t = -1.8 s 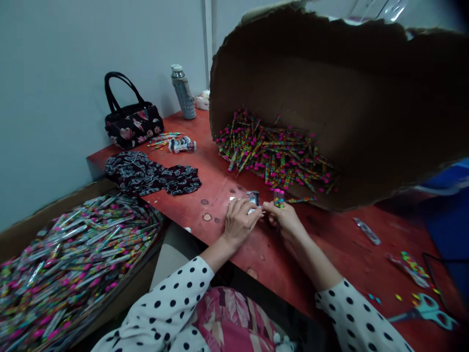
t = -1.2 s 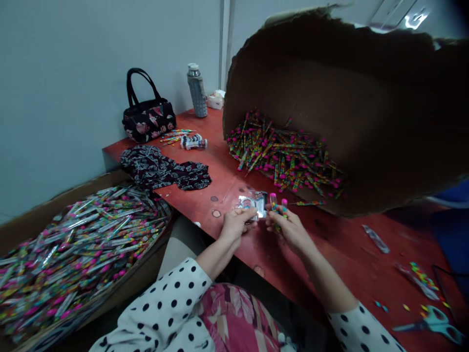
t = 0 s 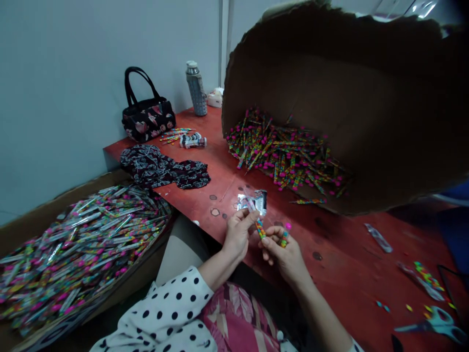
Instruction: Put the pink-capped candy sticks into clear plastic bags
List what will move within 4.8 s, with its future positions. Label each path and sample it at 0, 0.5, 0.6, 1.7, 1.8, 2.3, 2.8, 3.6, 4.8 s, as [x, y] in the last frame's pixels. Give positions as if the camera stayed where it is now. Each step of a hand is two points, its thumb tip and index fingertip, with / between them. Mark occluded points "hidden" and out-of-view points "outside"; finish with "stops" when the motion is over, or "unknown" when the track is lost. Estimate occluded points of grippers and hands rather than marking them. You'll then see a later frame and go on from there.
pink-capped candy stick: [256, 221] [206, 203] [162, 199] hidden hidden hidden hidden hidden hidden
pink-capped candy stick: [285, 236] [284, 228] [289, 226] [288, 198] [284, 198] [278, 199] [275, 208] [258, 222] [256, 228]
clear plastic bag: [252, 210] [206, 203] [162, 199] hidden hidden hidden hidden hidden hidden
clear plastic bag: hidden hidden hidden [265, 212] [263, 213] [257, 215] [245, 210] [246, 206] [248, 211]
left hand: [259, 213]/[257, 216] [197, 206]/[211, 203] [176, 202]/[195, 193] [265, 209]/[266, 210] [265, 211]/[265, 216] [260, 214]/[258, 217] [248, 206]/[246, 211] [252, 205]/[249, 208] [255, 214]/[256, 218]
right hand: [263, 237]/[268, 233] [268, 226]/[267, 230] [274, 223]/[271, 229] [268, 202]/[274, 200] [265, 203]/[271, 200] [258, 207]/[265, 203] [268, 211]/[273, 206] [265, 230]/[262, 223] [263, 234]/[263, 231]

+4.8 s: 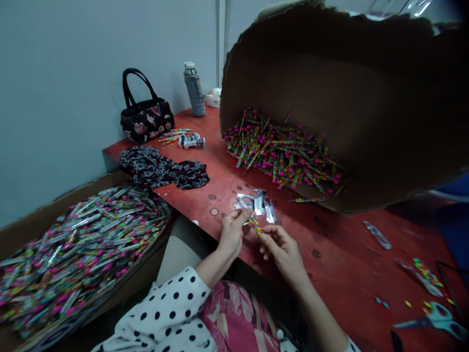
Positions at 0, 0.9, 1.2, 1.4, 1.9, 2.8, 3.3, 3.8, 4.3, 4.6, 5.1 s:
pink-capped candy stick: [307, 199] [316, 200] [311, 201] [297, 203] [279, 194] [258, 225] [263, 220] [254, 213] [207, 200] hidden hidden
clear plastic bag: hidden hidden hidden hidden [267, 216] [246, 205] [252, 205] [253, 211] [207, 200] hidden hidden
clear plastic bag: hidden hidden hidden hidden hidden hidden hidden hidden [260, 219] [263, 224] [268, 209]
left hand: [254, 212]/[255, 216] [221, 203]/[223, 198] [280, 220]/[278, 219] [276, 216]/[278, 219] [269, 213]/[269, 216] [249, 199]/[247, 205] [260, 209]/[258, 212] [261, 215]/[257, 218] [202, 204]/[212, 204] [235, 209]/[235, 203] [269, 220]/[268, 228]
right hand: [262, 232]/[262, 229] [296, 195]/[302, 196] [303, 205]/[306, 199] [295, 208]/[296, 205] [271, 206]/[277, 204] [265, 231]/[260, 230] [266, 226]/[262, 224] [263, 227]/[261, 234] [264, 223]/[259, 223] [268, 219]/[264, 217] [269, 212]/[264, 212]

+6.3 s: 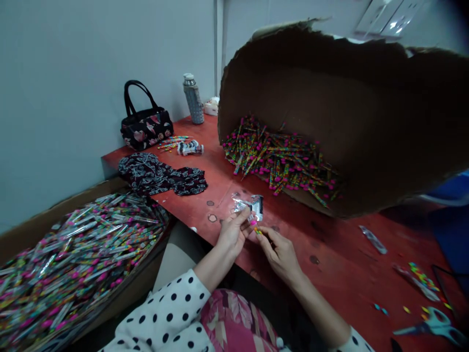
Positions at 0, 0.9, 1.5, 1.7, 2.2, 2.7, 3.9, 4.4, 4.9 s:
pink-capped candy stick: [256, 229] [259, 231] [236, 213] [138, 200] hidden hidden hidden hidden hidden
pink-capped candy stick: hidden hidden hidden hidden hidden [309, 167] [266, 201] [257, 234] [261, 225]
pink-capped candy stick: hidden hidden hidden hidden hidden [318, 171] [274, 198] [271, 228] [278, 227]
pink-capped candy stick: hidden hidden hidden hidden hidden [324, 173] [277, 204] [277, 241] [283, 237]
clear plastic bag: [244, 210] [251, 215] [236, 213] [138, 200] hidden hidden hidden hidden hidden
clear plastic bag: hidden hidden hidden hidden hidden hidden [254, 212] [244, 207] [257, 213]
left hand: [249, 209]/[248, 211] [258, 220]/[257, 223] [234, 214]/[235, 218] [135, 209]/[165, 200] [203, 210]/[212, 212] [262, 216]/[264, 205] [255, 215]/[256, 220] [251, 208]/[251, 210] [265, 222]/[262, 226]
right hand: [261, 237]/[254, 230] [266, 241]/[268, 236] [262, 235]/[261, 232] [287, 204]/[280, 201] [276, 180]/[269, 177] [306, 174]/[302, 170] [262, 212]/[266, 213] [257, 244]/[263, 242] [261, 239]/[267, 234]

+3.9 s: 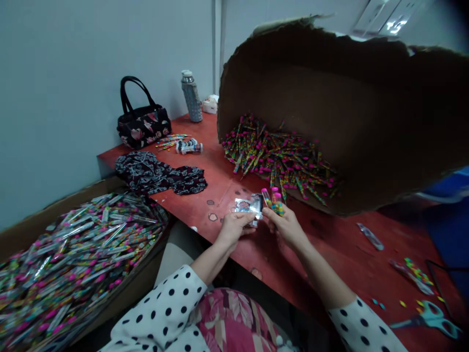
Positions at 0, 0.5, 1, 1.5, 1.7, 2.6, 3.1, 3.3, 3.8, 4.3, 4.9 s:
pink-capped candy stick: [267, 199] [259, 233] [262, 224] [252, 217] [245, 217] hidden hidden hidden hidden hidden hidden
pink-capped candy stick: [275, 197] [272, 227] [280, 226] [276, 222] [269, 220] [287, 205] [275, 199] [268, 208] [263, 230] [263, 231] [259, 223]
pink-capped candy stick: [278, 203] [278, 240] [285, 236] [281, 234] [274, 230] [294, 211] [282, 202] [280, 213] [274, 238] [276, 240] [278, 233]
clear plastic bag: [255, 211] [245, 206] [258, 212] [252, 215] [245, 217] hidden hidden hidden hidden hidden hidden
clear plastic bag: hidden hidden hidden hidden hidden [259, 213] [258, 214] [246, 211] [248, 207] [247, 204] [250, 213]
left hand: [257, 214]/[257, 219] [252, 207]/[252, 210] [266, 221]/[264, 225] [262, 225]/[260, 228] [252, 223]/[250, 226] [264, 211]/[266, 211] [262, 217]/[262, 221] [254, 211]/[253, 214] [255, 209]/[254, 213] [256, 209]/[254, 212] [265, 220]/[262, 225]
right hand: [264, 211]/[267, 212] [259, 243]/[265, 241] [263, 238]/[268, 233] [259, 239]/[265, 234] [253, 236]/[258, 232] [277, 213]/[277, 218] [263, 209]/[269, 209] [267, 218]/[266, 216] [264, 239]/[262, 234] [266, 242]/[263, 236] [262, 237]/[264, 232]

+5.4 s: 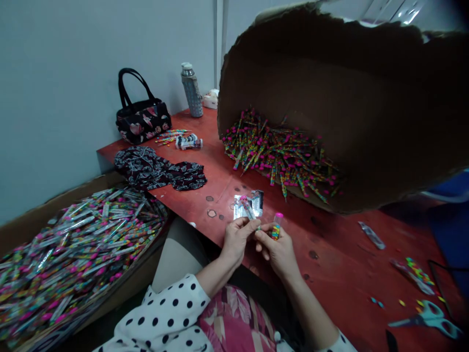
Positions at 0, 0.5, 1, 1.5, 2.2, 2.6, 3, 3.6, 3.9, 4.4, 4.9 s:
pink-capped candy stick: [277, 226] [287, 222] [290, 204] [286, 199] [269, 223] [263, 227] [267, 227] [266, 227] [262, 225] [282, 207] [284, 202]
clear plastic bag: hidden hidden [257, 207] [261, 206] [250, 208] [251, 204] [253, 211] [251, 204] [255, 212] [268, 219] [270, 219]
left hand: [260, 222]/[258, 229] [231, 206]/[232, 196] [262, 208]/[263, 207] [267, 212]/[272, 207] [253, 203]/[252, 208] [258, 204]/[256, 208] [263, 210]/[262, 214] [262, 212]/[262, 214] [257, 210]/[260, 217] [270, 226]/[271, 232] [266, 220]/[270, 226]
right hand: [257, 231]/[262, 230] [272, 223]/[272, 227] [277, 206]/[277, 209] [271, 200]/[274, 203] [268, 228]/[265, 227] [264, 235]/[259, 232] [267, 234]/[266, 227] [264, 233]/[269, 231] [262, 232]/[265, 233] [271, 213]/[275, 208] [269, 210]/[277, 208]

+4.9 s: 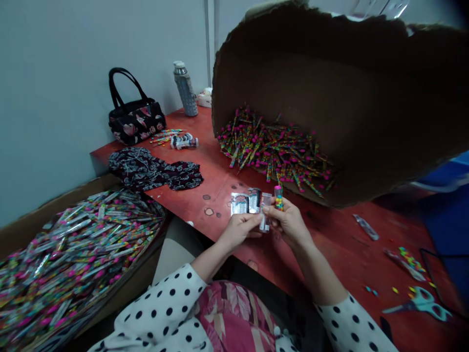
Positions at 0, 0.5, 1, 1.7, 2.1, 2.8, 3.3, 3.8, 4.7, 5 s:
pink-capped candy stick: [278, 198] [262, 230] [263, 229] [259, 224] [253, 211] hidden hidden hidden hidden hidden
bunch of pink-capped candy sticks: hidden hidden hidden hidden hidden hidden hidden [316, 143] [306, 182] [298, 189]
clear plastic bag: [265, 214] [249, 207] [255, 210] [251, 208] [253, 211] hidden hidden hidden hidden hidden
left hand: [261, 216]/[265, 221] [252, 206]/[250, 210] [256, 208]/[253, 213] [258, 213]/[256, 217] [262, 221]/[262, 228] [200, 202]/[205, 203] [218, 213]/[221, 215] [221, 214]/[223, 218] [229, 218]/[232, 218] [255, 208]/[256, 201]
right hand: [264, 206]/[271, 203] [265, 240]/[260, 240] [266, 239]/[260, 237] [266, 235]/[262, 232] [259, 231]/[264, 228] [293, 176]/[289, 172] [290, 171]/[280, 170] [308, 144]/[306, 141] [293, 184]/[307, 168] [285, 192]/[301, 171]

